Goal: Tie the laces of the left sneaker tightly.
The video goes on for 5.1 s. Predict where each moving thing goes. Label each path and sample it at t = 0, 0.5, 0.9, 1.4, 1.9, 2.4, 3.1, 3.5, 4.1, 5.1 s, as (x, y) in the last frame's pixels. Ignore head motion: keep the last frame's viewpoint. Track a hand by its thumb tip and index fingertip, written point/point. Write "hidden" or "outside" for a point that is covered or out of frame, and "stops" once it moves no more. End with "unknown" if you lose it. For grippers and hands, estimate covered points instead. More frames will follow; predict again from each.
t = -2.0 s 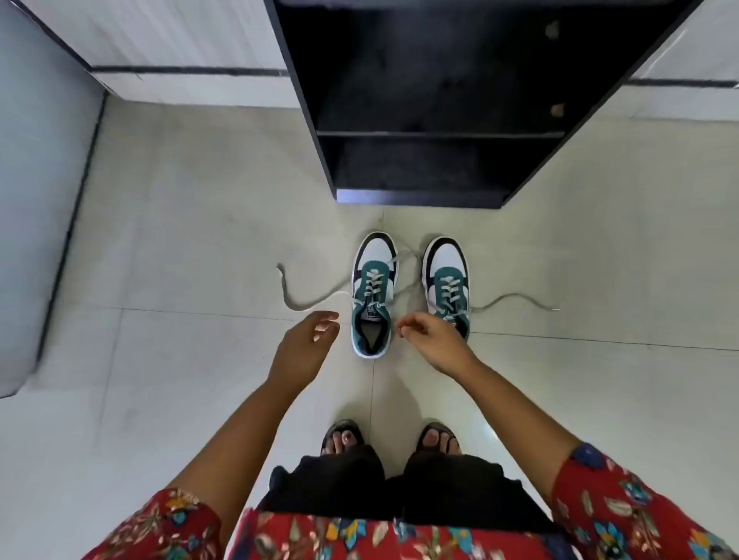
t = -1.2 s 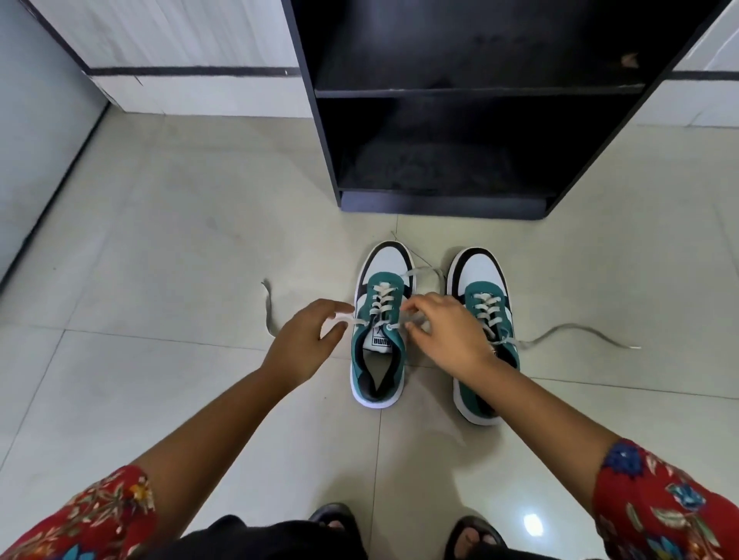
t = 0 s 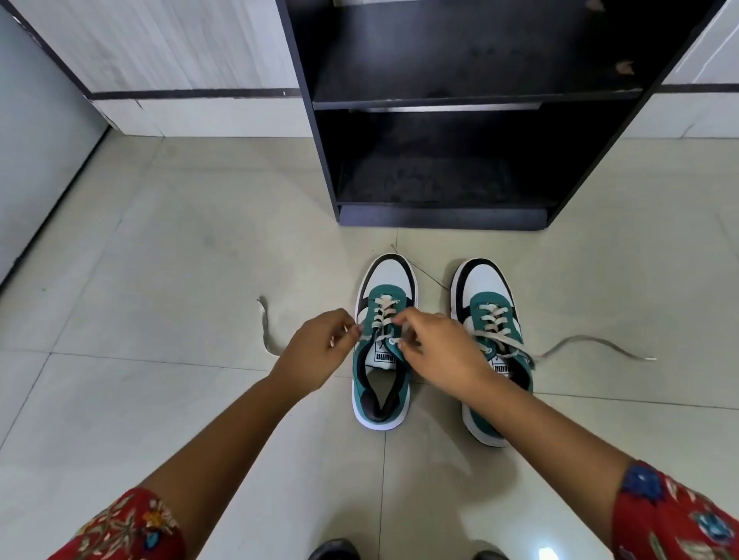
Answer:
left hand: (361, 327)/(355, 338) (346, 328)/(323, 347) (330, 336)/(315, 349) (327, 336)/(346, 351) (367, 324)/(379, 324) (354, 316)/(370, 327) (369, 254)/(369, 271) (379, 257)/(371, 298) (286, 302)/(276, 317) (347, 332)/(357, 326)
right hand: (401, 340)/(395, 322) (414, 331)/(436, 347) (425, 339)/(436, 352) (423, 332)/(432, 363) (402, 326)/(392, 329) (415, 318)/(398, 328) (391, 296)/(388, 305) (383, 287)/(377, 293) (491, 291)/(508, 313) (407, 340)/(404, 327)

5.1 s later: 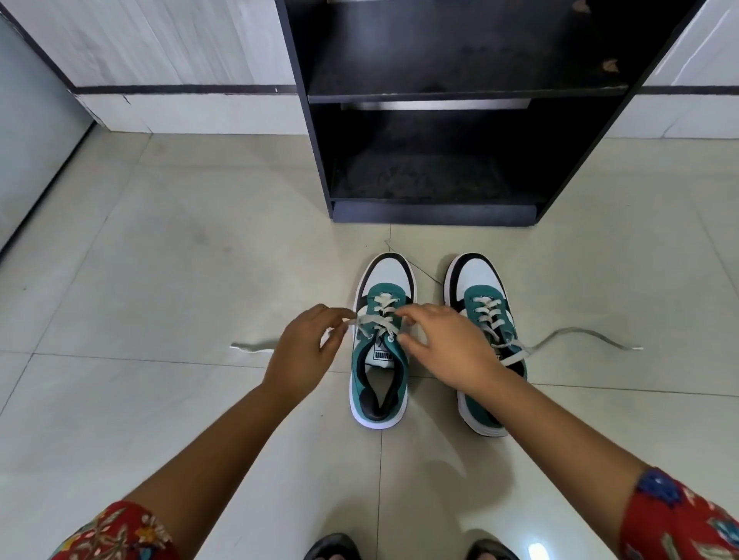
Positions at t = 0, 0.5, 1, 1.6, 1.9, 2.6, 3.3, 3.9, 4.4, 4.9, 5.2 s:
left hand: (343, 325)/(353, 319) (351, 345)/(358, 329) (350, 339)/(347, 348) (346, 337)/(346, 344) (347, 309)/(352, 330) (361, 309)/(386, 314) (378, 320)/(380, 322) (373, 343)/(382, 330) (372, 329)/(371, 329) (354, 305)/(353, 327) (354, 310)/(348, 329)
right hand: (403, 332)/(399, 319) (409, 347)/(408, 329) (407, 339)/(413, 338) (410, 345)/(410, 342) (406, 307)/(402, 326) (401, 320)/(381, 316) (392, 323)/(388, 322) (386, 321)/(383, 319) (382, 339)/(390, 335) (397, 335)/(403, 339) (409, 332)/(405, 329)

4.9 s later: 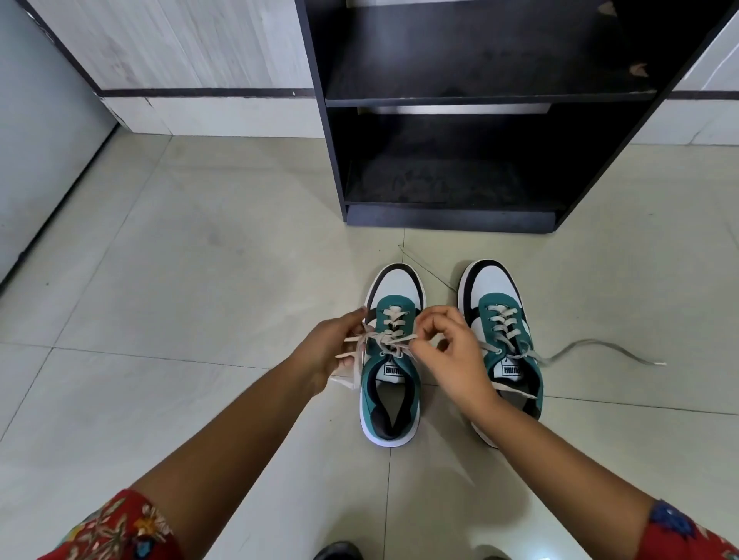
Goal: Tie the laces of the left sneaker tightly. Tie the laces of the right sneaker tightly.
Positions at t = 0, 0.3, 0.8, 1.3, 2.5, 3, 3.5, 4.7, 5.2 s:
teal, white and black sneaker: (391, 354) (391, 354) (391, 354) (391, 354) (365, 344) (361, 334) stops
left hand: (367, 310)/(366, 332) (367, 315)/(360, 334) (353, 319)/(341, 337) (368, 313)/(351, 349) (356, 366)/(345, 318) (408, 344)/(420, 318) (479, 350)/(480, 347) (467, 337)/(441, 343) (453, 339)/(427, 346)
right hand: (410, 341)/(416, 346) (423, 339)/(419, 336) (431, 327)/(440, 343) (430, 349)/(441, 366) (382, 367)/(385, 322) (497, 345)/(483, 340) (514, 379)/(525, 349) (542, 365)/(572, 383) (542, 378)/(568, 397)

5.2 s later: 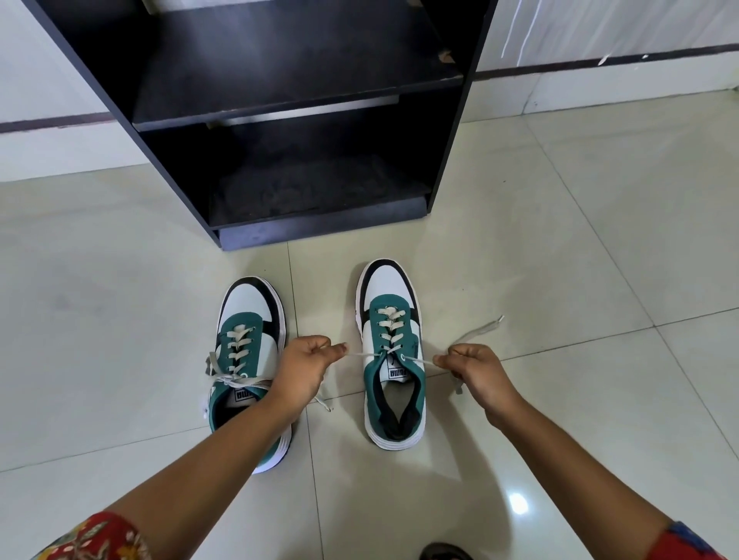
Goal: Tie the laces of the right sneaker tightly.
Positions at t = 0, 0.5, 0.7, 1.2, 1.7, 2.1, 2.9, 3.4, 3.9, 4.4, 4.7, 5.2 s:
left hand: (347, 346)/(318, 363) (360, 356)/(367, 357) (374, 337)/(371, 347) (377, 322)/(373, 315) (360, 325)/(367, 317) (357, 305)/(355, 310) (363, 306)/(378, 315) (332, 309)/(316, 326) (368, 345)/(369, 338) (370, 348)/(377, 342) (372, 348)/(371, 348) (362, 354)/(358, 359)
right hand: (436, 359)/(456, 373) (422, 357)/(419, 366) (413, 335)/(402, 339) (405, 313)/(389, 322) (399, 338)/(399, 329) (387, 337)/(389, 338) (375, 330)/(377, 313) (471, 267)/(457, 282) (426, 347)/(423, 345) (419, 362)/(425, 360) (402, 353)/(416, 358) (415, 359)/(426, 368)

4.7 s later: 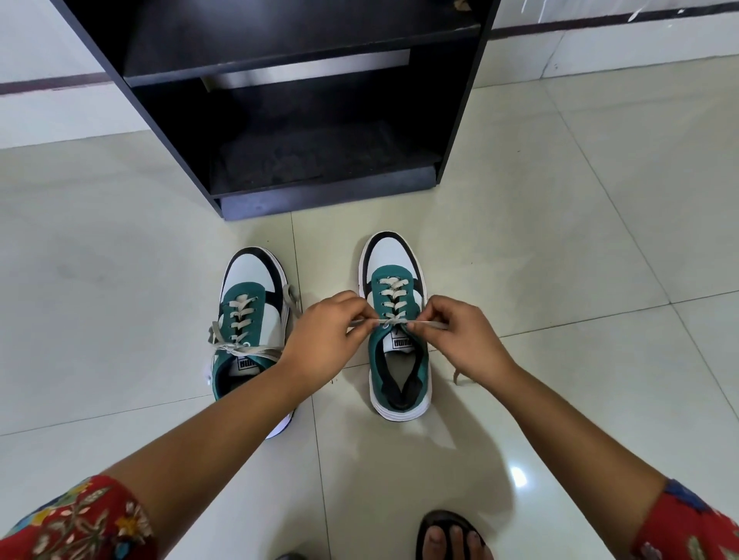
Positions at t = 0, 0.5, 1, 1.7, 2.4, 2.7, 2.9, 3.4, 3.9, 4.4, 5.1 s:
left hand: (376, 319)/(375, 320) (366, 325)/(362, 330) (366, 325)/(360, 334) (369, 295)/(372, 312) (388, 300)/(388, 287) (390, 297)/(388, 301) (390, 298)/(385, 299) (387, 304)/(378, 303) (386, 309)/(368, 307) (344, 293)/(352, 302) (366, 312)/(358, 300)
right hand: (407, 325)/(421, 330) (420, 332)/(432, 340) (419, 326)/(433, 340) (437, 298)/(440, 324) (402, 310)/(408, 299) (400, 308)/(398, 302) (405, 290)/(405, 298) (405, 291)/(403, 293) (387, 321)/(393, 327) (444, 309)/(454, 326) (446, 303)/(454, 318)

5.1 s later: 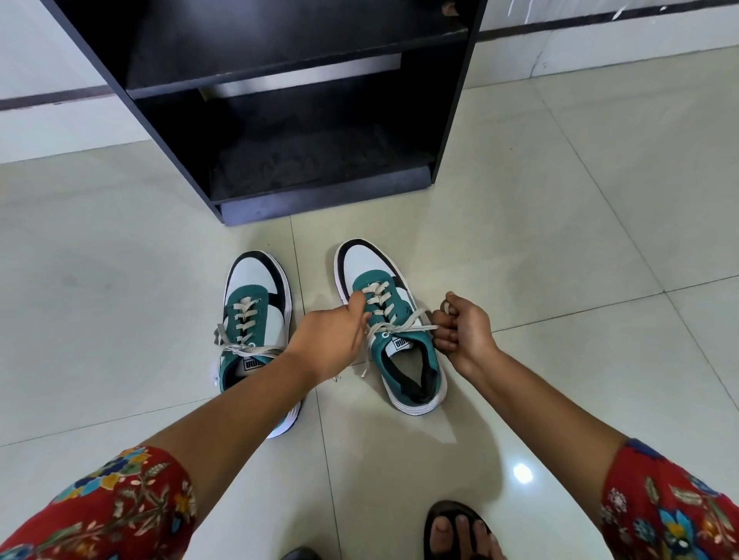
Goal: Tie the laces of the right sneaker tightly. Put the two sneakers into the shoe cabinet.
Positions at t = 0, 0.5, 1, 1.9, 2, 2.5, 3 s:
teal, white and black sneaker: (254, 342) (254, 342) (254, 342) (234, 303) (202, 273) hidden outside
teal, white and black sneaker: (388, 327) (387, 330) (388, 334) (371, 291) (375, 249) hidden hidden
left hand: (367, 310)/(359, 298) (353, 311)/(350, 321) (302, 362)/(290, 339) (258, 400)/(212, 409) (215, 398)/(149, 412) unknown
right hand: (444, 298)/(452, 313) (437, 310)/(449, 320) (377, 392)/(390, 350) (383, 370)/(397, 357) (396, 363)/(420, 350) unknown

